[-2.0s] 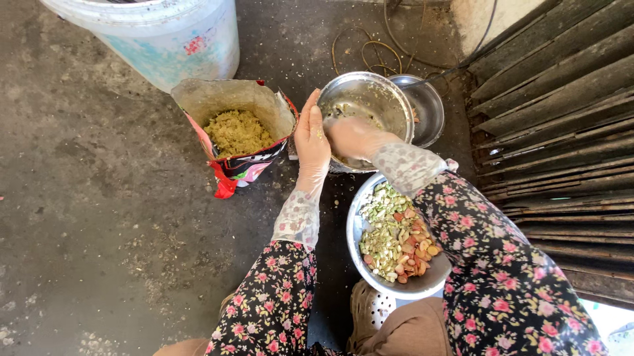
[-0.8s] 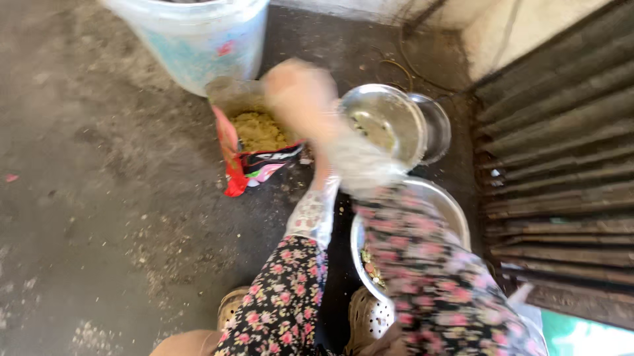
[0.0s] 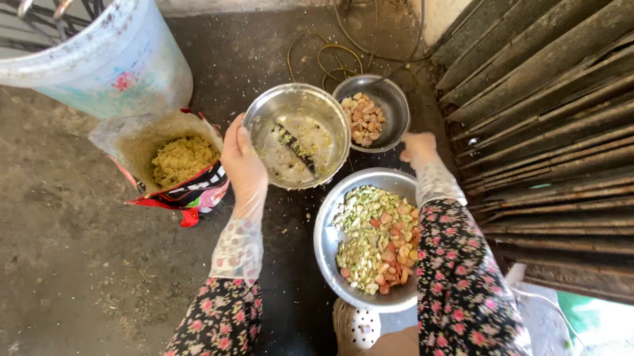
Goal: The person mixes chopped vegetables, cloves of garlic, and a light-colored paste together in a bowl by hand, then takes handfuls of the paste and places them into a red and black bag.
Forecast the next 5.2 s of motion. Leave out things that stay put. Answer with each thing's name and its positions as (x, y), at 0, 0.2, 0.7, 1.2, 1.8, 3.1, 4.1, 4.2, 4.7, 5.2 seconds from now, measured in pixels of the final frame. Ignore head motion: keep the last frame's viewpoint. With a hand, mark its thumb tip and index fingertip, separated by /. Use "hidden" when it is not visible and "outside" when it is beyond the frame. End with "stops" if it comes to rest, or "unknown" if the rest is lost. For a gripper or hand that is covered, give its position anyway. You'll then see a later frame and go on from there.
steel grinder pot: (296, 135) (297, 136) (298, 133) (297, 139) (299, 144) (300, 171) stops
small steel bowl: (371, 113) (373, 113) (417, 136) (369, 101) (299, 135) (299, 147) (310, 155) stops
pile of garlic cloves: (363, 119) (360, 121) (396, 139) (362, 79) (292, 159) hidden hidden hidden hidden hidden
handful of orange-brown vegetable slices: (398, 252) (398, 252) (398, 252) (398, 252) (398, 252) (398, 252) (398, 252) (398, 252) (387, 262) (380, 245)
left hand: (243, 129)/(245, 117) (244, 127)/(245, 116) (244, 123)/(246, 113) (241, 126)/(251, 115) (231, 131)/(245, 116) (248, 162)/(241, 155) (345, 238)/(340, 225) (378, 274)/(367, 248) (368, 268)/(366, 246) (360, 253)/(363, 230)
right hand: (402, 134)/(405, 142) (384, 137)/(384, 140) (448, 153)/(447, 155) (449, 107)/(447, 113) (398, 118)/(408, 100) (363, 139)/(363, 142) (403, 250)/(400, 215) (404, 262)/(397, 219) (388, 284)/(388, 234) (378, 261)/(394, 226)

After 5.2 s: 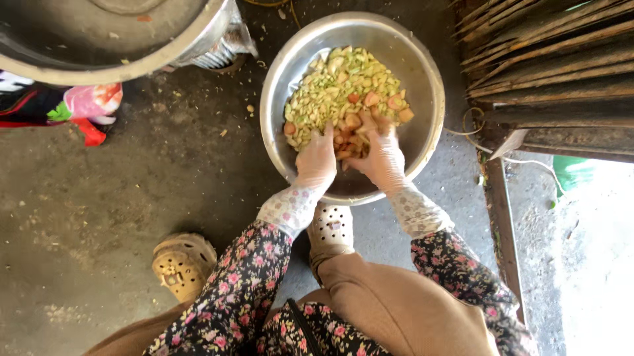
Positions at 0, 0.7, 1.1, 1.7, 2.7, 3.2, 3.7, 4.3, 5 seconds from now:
small steel bowl: (104, 15) (104, 15) (104, 15) (104, 15) (104, 15) outside outside outside outside
handful of orange-brown vegetable slices: (350, 143) (336, 135) (350, 116) (353, 116) (372, 126) (368, 120) (374, 113) (336, 29) hidden
left hand: (326, 155)/(328, 127) (321, 120)/(326, 118) (351, 117)/(341, 99) (360, 125)/(350, 96) outside outside outside outside outside
right hand: (345, 163)/(364, 116) (329, 120)/(342, 107) (354, 106)/(336, 107) (367, 105)/(348, 98) (386, 105)/(377, 102) (388, 103)/(379, 100) (396, 95)/(382, 89) outside/(369, 37) outside

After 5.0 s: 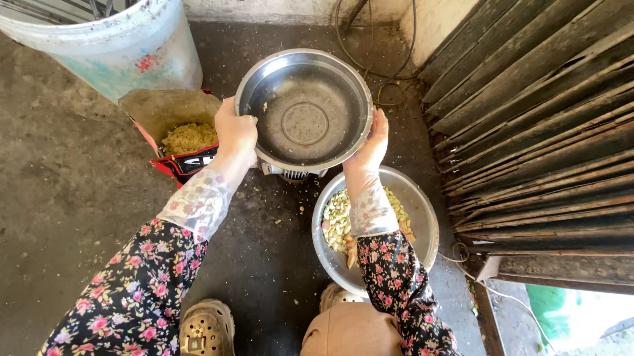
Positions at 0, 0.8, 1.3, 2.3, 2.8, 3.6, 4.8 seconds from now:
small steel bowl: (304, 110) (317, 115) (327, 139) stops
handful of mixed vegetable slices: hidden hidden hidden (369, 257) (357, 250) (382, 223) (385, 213)
right hand: (382, 112)/(366, 104) (369, 109)/(364, 118) (402, 231)/(401, 226) (368, 258)/(377, 230) (356, 246)/(363, 236) (390, 210)/(378, 205) (393, 202)/(380, 197)

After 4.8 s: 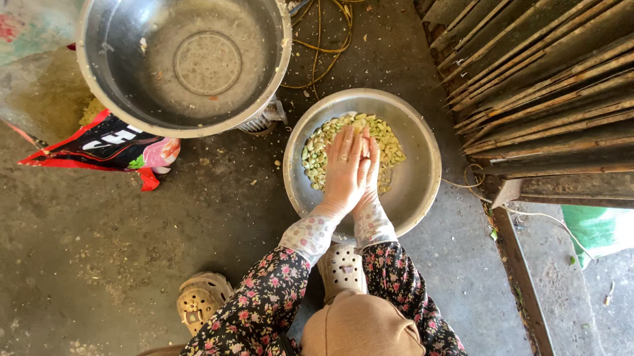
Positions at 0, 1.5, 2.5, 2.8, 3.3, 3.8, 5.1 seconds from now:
small steel bowl: (184, 49) (193, 46) (180, 58) (163, 65) (155, 88) stops
handful of mixed vegetable slices: (361, 153) (376, 148) hidden hidden hidden hidden hidden
left hand: (368, 159)/(359, 130) (83, 53)/(84, 72) (121, 70)/(122, 56) (123, 74)/(125, 60) (110, 63)/(97, 52) (125, 102)/(115, 69) (323, 184)/(320, 182)
right hand: (371, 138)/(355, 134) (402, 137)/(392, 126) (289, 29)/(261, 9) (267, 45)/(259, 32) (306, 43)/(290, 26) (349, 173)/(351, 159) (349, 157)/(348, 149)

